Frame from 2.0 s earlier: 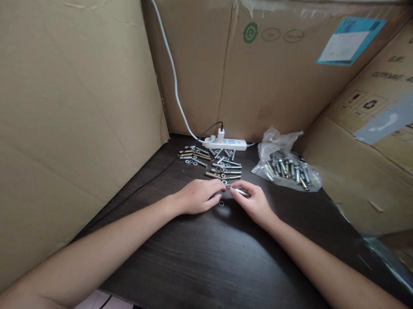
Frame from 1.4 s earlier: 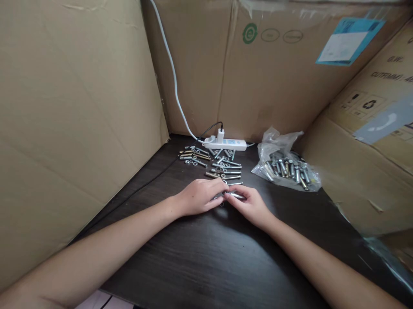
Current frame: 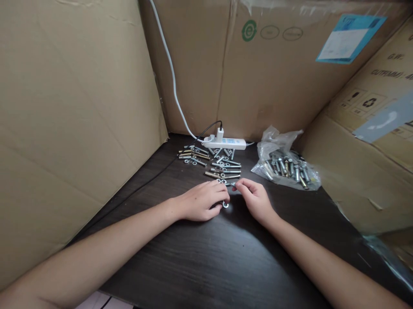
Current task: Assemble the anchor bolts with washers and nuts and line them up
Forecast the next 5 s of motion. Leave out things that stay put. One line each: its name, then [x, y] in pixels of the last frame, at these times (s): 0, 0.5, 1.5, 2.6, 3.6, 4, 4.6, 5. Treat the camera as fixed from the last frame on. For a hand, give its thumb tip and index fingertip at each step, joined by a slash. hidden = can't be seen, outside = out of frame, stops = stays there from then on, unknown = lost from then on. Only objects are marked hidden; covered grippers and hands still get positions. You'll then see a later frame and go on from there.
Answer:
silver anchor bolt: [236, 189] [236, 189] [235, 189] [229, 198] [229, 191] [231, 190] stops
flat silver washer: [226, 204] [229, 203] hidden hidden [229, 203] [229, 203] [228, 201] [225, 192]
left hand: [221, 206]/[227, 206] [220, 204]/[228, 207] [218, 205]/[231, 206] [225, 200]/[224, 197] [210, 190]/[209, 189] [213, 191]/[213, 188] [218, 202]/[218, 203] [217, 198]/[219, 198]
right hand: [237, 184]/[236, 193] [237, 184]/[235, 194] [236, 185]/[235, 194] [225, 202]/[224, 201] [236, 193]/[232, 192] [236, 192]/[233, 192] [232, 206]/[228, 209] [232, 202]/[223, 199]

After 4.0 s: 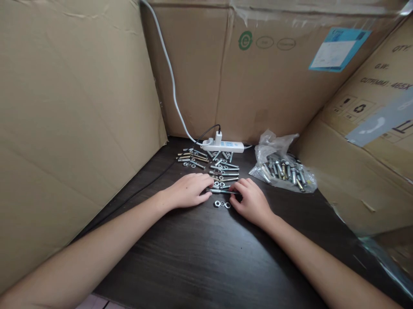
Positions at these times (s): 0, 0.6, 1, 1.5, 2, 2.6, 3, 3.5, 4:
silver anchor bolt: hidden hidden hidden hidden [286, 171] [282, 168] [238, 181] [228, 193] [227, 194]
silver hex nut: [217, 204] [217, 200] [217, 197] [217, 196] [217, 196] [217, 196] [217, 196] hidden hidden
flat silver washer: [228, 205] [226, 204] [224, 195] [226, 194] [226, 194] [226, 194] [226, 194] hidden hidden
left hand: [211, 194]/[212, 190] [216, 205]/[217, 205] [216, 200]/[217, 200] [215, 196]/[216, 199] [213, 196]/[215, 200] [214, 197]/[215, 200] [221, 200]/[221, 193] [220, 198]/[219, 194] [217, 196]/[222, 192]
right hand: [234, 195]/[231, 194] [231, 208]/[227, 211] [230, 204]/[221, 202] [260, 178]/[254, 180] [281, 173]/[284, 173] [293, 168]/[292, 176] [252, 173]/[254, 186] [239, 183]/[241, 197] [226, 196]/[230, 206]

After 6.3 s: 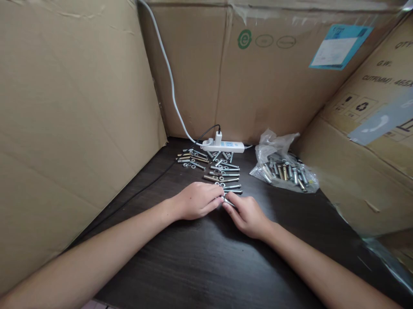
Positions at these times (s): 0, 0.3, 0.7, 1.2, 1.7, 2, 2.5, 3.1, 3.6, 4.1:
right hand: [224, 206]/[227, 209] [225, 206]/[227, 210] [225, 206]/[227, 209] [225, 207]/[226, 210] [223, 209]/[222, 205] [224, 207]/[223, 201] stops

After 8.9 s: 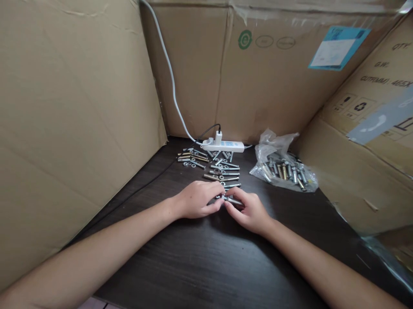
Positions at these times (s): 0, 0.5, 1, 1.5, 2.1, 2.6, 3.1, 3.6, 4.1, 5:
silver anchor bolt: [232, 200] [233, 200] [234, 199] [234, 201] [231, 200] [230, 200] [230, 200] [229, 200] [228, 199] [226, 186]
left hand: [221, 201]/[221, 200] [223, 200]/[226, 195] [221, 202]/[226, 198] [225, 200]/[218, 205] [223, 192]/[222, 200] [224, 190]/[225, 201] [223, 192]/[222, 202] [223, 210]/[228, 203] [224, 194]/[219, 203] [222, 185]/[222, 189]
right hand: [226, 204]/[225, 201] [227, 204]/[226, 201] [227, 203]/[228, 201] [228, 204]/[228, 203] [227, 205]/[224, 199] [223, 204]/[219, 197] [223, 202]/[222, 197] [228, 203]/[223, 199] [227, 202]/[219, 198] [236, 191]/[239, 203]

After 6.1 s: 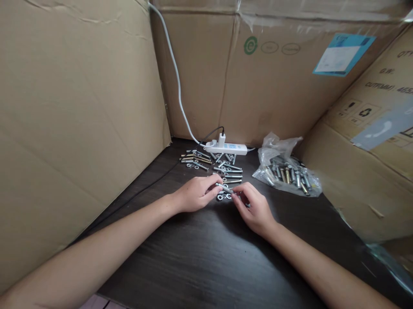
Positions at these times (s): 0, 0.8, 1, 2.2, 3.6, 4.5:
silver anchor bolt: [229, 191] [214, 181] [202, 174] hidden [198, 173] [198, 173]
left hand: [222, 188]/[223, 191] [184, 171]/[185, 173] [179, 170]/[181, 170] [193, 179]/[194, 182] [189, 169]/[190, 173] unknown
right hand: [234, 196]/[232, 195] [222, 187]/[225, 190] [208, 178]/[211, 179] [224, 190]/[229, 193] [291, 185]/[289, 180] [290, 184]/[290, 177]

